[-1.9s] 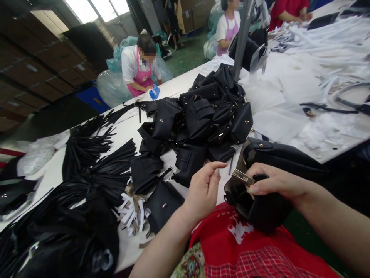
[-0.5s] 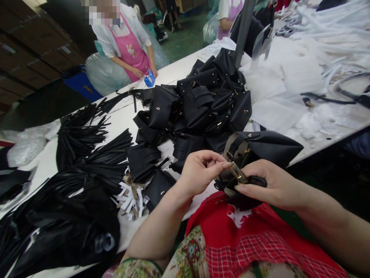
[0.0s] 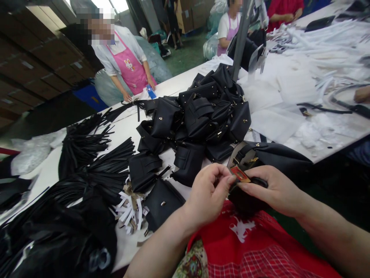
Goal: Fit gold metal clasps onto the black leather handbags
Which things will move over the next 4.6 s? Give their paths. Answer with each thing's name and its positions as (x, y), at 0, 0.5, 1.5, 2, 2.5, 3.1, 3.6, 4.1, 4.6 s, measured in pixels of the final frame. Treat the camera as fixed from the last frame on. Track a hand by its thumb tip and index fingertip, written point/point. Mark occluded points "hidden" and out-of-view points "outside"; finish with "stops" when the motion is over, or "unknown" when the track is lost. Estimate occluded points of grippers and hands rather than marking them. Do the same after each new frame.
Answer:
black leather handbag with gold clasp: (263, 174) (268, 170) (258, 167) (253, 177) (255, 178) (258, 180) (245, 181) (188, 125) (170, 107)
left hand: (235, 177)/(232, 185) (227, 158)/(229, 162) (232, 169)/(230, 176) (242, 188)/(233, 190) (211, 176)/(214, 178) (209, 178)/(213, 184) (196, 195)/(197, 194) unknown
right hand: (237, 184)/(240, 194) (233, 169)/(237, 178) (230, 177)/(234, 183) (235, 172)/(239, 177) unknown

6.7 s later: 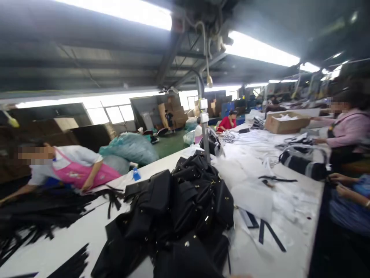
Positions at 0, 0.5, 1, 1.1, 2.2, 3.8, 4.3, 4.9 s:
black leather handbag with gold clasp: hidden hidden outside outside outside (228, 259) stops

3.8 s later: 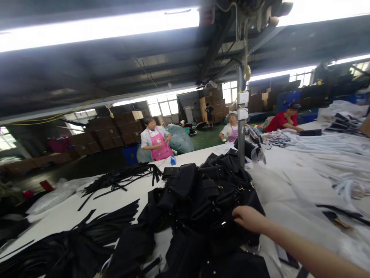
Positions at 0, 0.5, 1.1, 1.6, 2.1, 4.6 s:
small round yellow container: hidden hidden (216, 182) (216, 181) (220, 195) hidden
right hand: (239, 222)/(235, 221) (234, 148)/(238, 148) (223, 174)/(223, 173) (216, 183)/(214, 179) (220, 202)/(219, 192) unknown

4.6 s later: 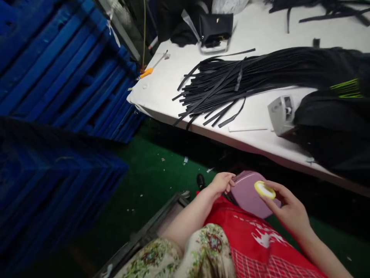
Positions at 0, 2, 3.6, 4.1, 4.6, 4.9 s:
small round yellow container: (265, 190) (153, 85) hidden hidden hidden hidden
right hand: (262, 195)/(264, 185) (156, 93)/(157, 89) outside/(295, 273) unknown

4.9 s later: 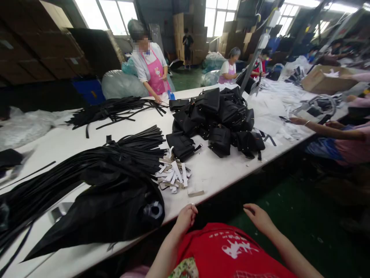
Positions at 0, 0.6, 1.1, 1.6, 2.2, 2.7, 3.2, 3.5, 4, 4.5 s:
black leather handbag with gold studs: (220, 141) (220, 141) (219, 137) (238, 137) (248, 142) (249, 145) (250, 147) (252, 146) (251, 146) (249, 145)
left hand: (194, 212)/(196, 213) (205, 174)/(206, 178) (208, 163)/(209, 170) (205, 133)/(207, 136) (224, 145)/(222, 145) (223, 151)/(223, 154) (221, 152)/(220, 154) (222, 149)/(221, 151) (222, 149)/(222, 152) (217, 137)/(217, 141)
right hand: (246, 209)/(243, 208) (232, 147)/(223, 141) (217, 142)/(217, 144) (218, 128)/(224, 134) (229, 134)/(232, 142) (228, 139)/(231, 145) (228, 140)/(232, 145) (229, 138)/(233, 144) (229, 139)/(233, 144) (226, 138)/(229, 144)

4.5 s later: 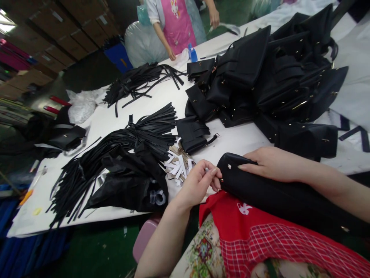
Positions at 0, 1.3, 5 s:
left hand: (217, 169)/(217, 175) (221, 159)/(224, 163) (238, 159)/(231, 162)
right hand: (239, 166)/(245, 172) (235, 160)/(242, 163) unknown

